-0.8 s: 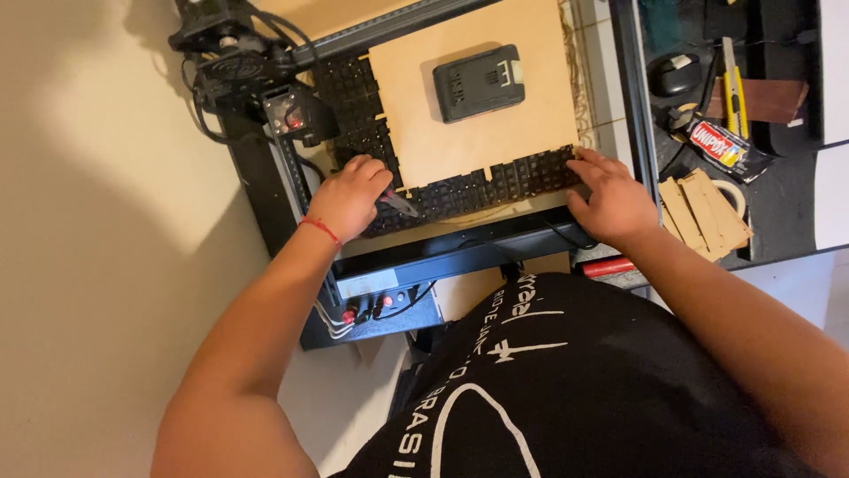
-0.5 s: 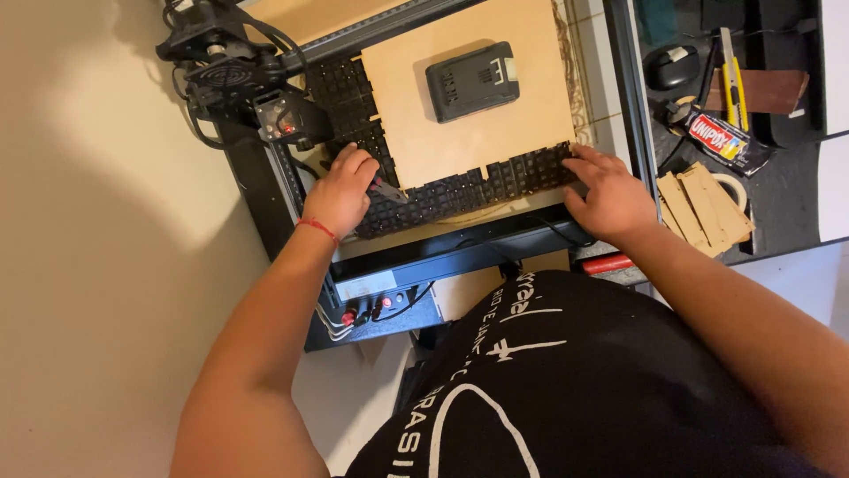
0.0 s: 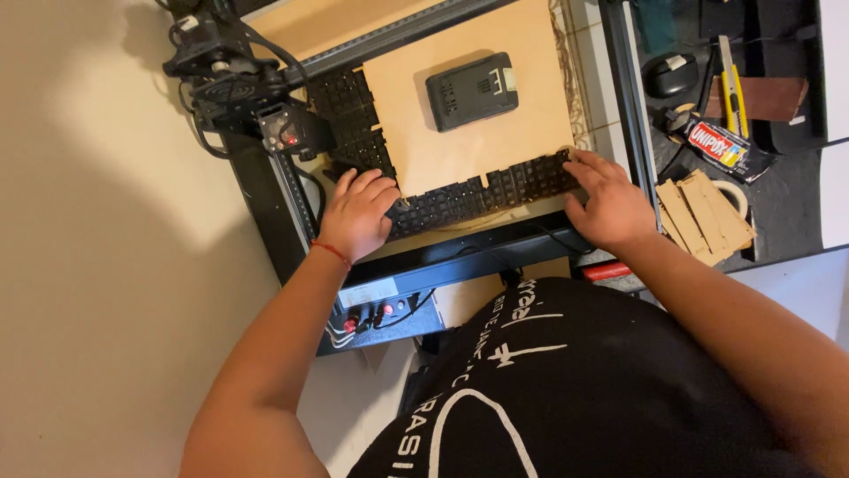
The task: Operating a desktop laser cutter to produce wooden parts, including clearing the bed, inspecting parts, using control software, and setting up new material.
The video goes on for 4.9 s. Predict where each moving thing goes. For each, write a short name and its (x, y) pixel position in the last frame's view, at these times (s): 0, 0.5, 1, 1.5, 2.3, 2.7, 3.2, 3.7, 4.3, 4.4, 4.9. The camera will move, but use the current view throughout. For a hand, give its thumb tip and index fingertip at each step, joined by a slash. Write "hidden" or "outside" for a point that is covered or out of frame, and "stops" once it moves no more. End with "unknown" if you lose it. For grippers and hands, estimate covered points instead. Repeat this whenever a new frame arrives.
black rectangular battery charger: (472, 90) (478, 90) (457, 55) (456, 27) (457, 25) (454, 27) (447, 27) stops
left hand: (385, 215)/(396, 195) (478, 143)/(470, 74) (469, 79)/(446, 33) (466, 56)/outside (458, 61)/outside (453, 58)/outside (461, 182)/(433, 131) (461, 186)/(433, 132) (303, 161)/(275, 164) (308, 147)/(231, 127) (336, 125)/(276, 105)
right hand: (570, 196)/(565, 164) (555, 204)/(552, 164) (542, 217)/(541, 172) (546, 214)/(545, 171) (550, 212)/(548, 170) (552, 208)/(553, 168) (556, 209)/(555, 175) (558, 207)/(555, 179) (560, 202)/(556, 184) (561, 202)/(556, 184) (566, 208)/(558, 191)

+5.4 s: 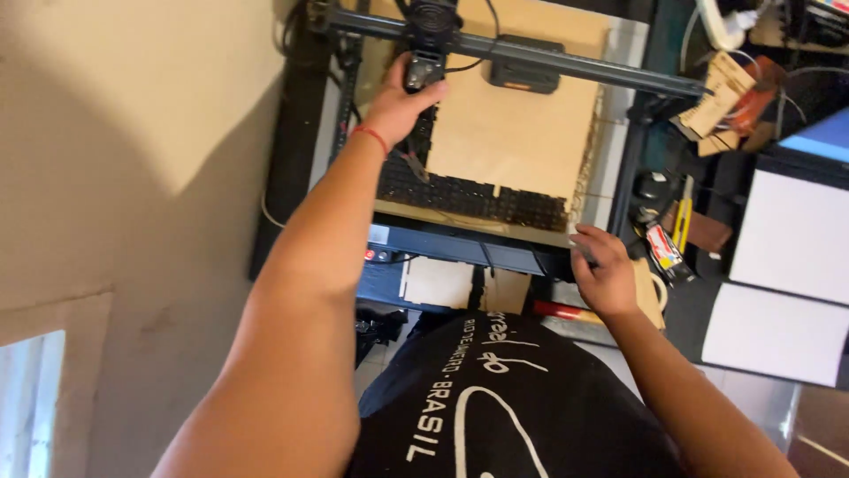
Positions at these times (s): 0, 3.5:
left hand: (445, 86)/(418, 53) (575, 372)/(560, 353)
right hand: (577, 251)/(572, 238) outside

